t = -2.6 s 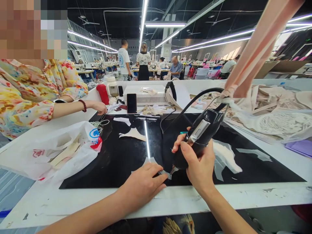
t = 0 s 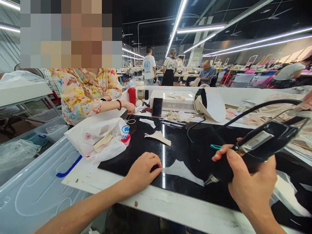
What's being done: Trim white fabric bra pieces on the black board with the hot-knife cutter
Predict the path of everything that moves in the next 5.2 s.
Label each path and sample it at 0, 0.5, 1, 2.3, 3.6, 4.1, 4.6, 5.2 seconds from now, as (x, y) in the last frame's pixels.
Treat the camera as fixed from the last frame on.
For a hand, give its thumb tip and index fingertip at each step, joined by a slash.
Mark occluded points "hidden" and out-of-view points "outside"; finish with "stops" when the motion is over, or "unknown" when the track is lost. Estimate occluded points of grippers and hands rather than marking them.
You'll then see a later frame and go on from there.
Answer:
black hot-knife cutter: hidden hidden hidden (191, 132) (211, 134) (218, 137) (212, 135) (209, 135)
sheer white fabric bra piece: (180, 171) (181, 171) (181, 169) (164, 165) (178, 170) (181, 175) (178, 174) (177, 174)
left hand: (161, 168)/(161, 170) (161, 168)/(163, 171) (159, 171)/(163, 171) (162, 174)/(164, 171) (161, 175)/(164, 174) (169, 182)/(179, 167) (168, 187)/(178, 166) (167, 191)/(177, 166)

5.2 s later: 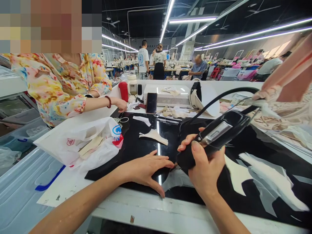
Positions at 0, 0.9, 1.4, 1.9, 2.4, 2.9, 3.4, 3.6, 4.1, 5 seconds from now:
black hot-knife cutter: (214, 136) (216, 140) (216, 145) (210, 147) (242, 141) (229, 136) (220, 137) (218, 139) (218, 141) (218, 147)
sheer white fabric bra piece: (176, 179) (175, 180) (174, 182) (170, 183) (173, 174) (169, 172) (168, 172) (168, 172) (167, 172) (168, 174)
left hand: (167, 200)/(176, 170) (168, 201)/(179, 171) (167, 200)/(178, 171) (167, 201)/(178, 171) (158, 173)/(159, 174) (174, 182)/(176, 164) (175, 197)/(178, 168) (175, 197)/(178, 168) (175, 198)/(177, 170) (173, 199)/(177, 171)
right hand: (191, 140)/(200, 132) (193, 144)/(203, 133) (192, 149)/(201, 138) (186, 153)/(195, 140) (214, 144)/(223, 134) (204, 138)/(215, 132) (197, 139)/(207, 135) (196, 140)/(206, 135) (194, 143)/(204, 135) (193, 150)/(204, 139)

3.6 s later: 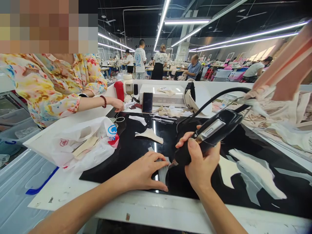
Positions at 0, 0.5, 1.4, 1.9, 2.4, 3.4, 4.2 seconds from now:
black hot-knife cutter: (209, 136) (208, 138) (208, 144) (211, 149) (214, 149) (213, 142) (217, 141)
sheer white fabric bra piece: (163, 170) (163, 170) (163, 172) (163, 171) (165, 172) (166, 178) (170, 174)
left hand: (170, 194)/(173, 165) (169, 194)/(172, 167) (168, 195)/(172, 168) (168, 196)/(174, 168) (167, 193)/(171, 166) (166, 189)/(174, 180) (167, 189)/(174, 178)
right hand: (188, 137)/(197, 133) (187, 141)/(196, 133) (186, 147)/(196, 136) (187, 155)/(196, 142) (193, 150)/(201, 140) (191, 146)/(200, 134) (196, 143)/(206, 135)

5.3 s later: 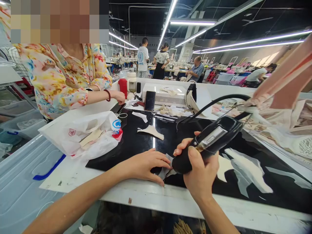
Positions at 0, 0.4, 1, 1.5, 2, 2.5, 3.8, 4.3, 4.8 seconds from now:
black hot-knife cutter: (208, 143) (210, 145) (242, 133) (235, 133) (255, 134) (278, 130) (260, 132) (247, 132) (231, 133)
sheer white fabric bra piece: (164, 168) (164, 168) (170, 164) (171, 164) (174, 163) (168, 167) (167, 168) (167, 170) (168, 168)
left hand: (167, 188)/(173, 173) (167, 189)/(173, 174) (170, 179)/(176, 170) (170, 179)/(175, 171) (169, 177)/(175, 170) (177, 162)/(184, 164) (178, 165)/(188, 165) (177, 168)/(185, 165) (173, 161)/(173, 154)
right hand: (188, 145)/(196, 136) (188, 146)/(196, 136) (204, 134)/(213, 131) (201, 136)/(209, 132) (208, 135)/(217, 135) (212, 133)/(221, 136) (214, 135)/(222, 134) (213, 135)/(223, 131) (219, 139)/(222, 132)

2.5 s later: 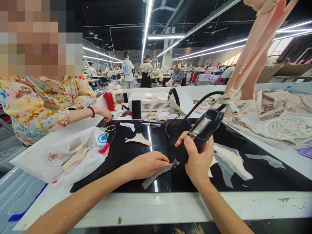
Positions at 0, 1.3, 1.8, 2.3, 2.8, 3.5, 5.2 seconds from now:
black hot-knife cutter: (200, 132) (203, 135) (203, 135) (200, 131) (205, 126) stops
sheer white fabric bra piece: (157, 175) (157, 175) (157, 178) (158, 175) (159, 174) (153, 175) (153, 162)
left hand: (165, 168)/(172, 168) (166, 171)/(175, 168) (166, 174)/(174, 169) (162, 167)/(162, 160) (159, 165)/(158, 165) (159, 161)/(160, 160) (153, 159)/(155, 150)
right hand: (184, 135)/(192, 136) (187, 136)/(194, 134) (186, 136)/(195, 131) (192, 139)/(197, 131) unknown

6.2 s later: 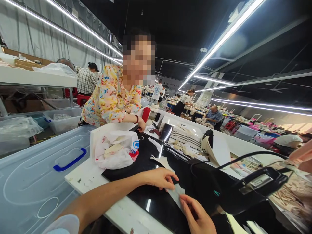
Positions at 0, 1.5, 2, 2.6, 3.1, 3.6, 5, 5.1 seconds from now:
sheer white fabric bra piece: (176, 194) (162, 160) (168, 164) (166, 161) stops
cream-white fabric bra piece: (237, 227) (237, 227) (237, 227) (237, 227) (237, 227) (237, 227) (240, 233) (239, 233)
left hand: (175, 191)/(180, 183) (161, 158)/(161, 160) (169, 158)/(170, 160) outside outside outside outside outside
right hand: (181, 201)/(180, 200) (167, 161)/(165, 162) (193, 225)/(187, 220) outside outside outside outside outside

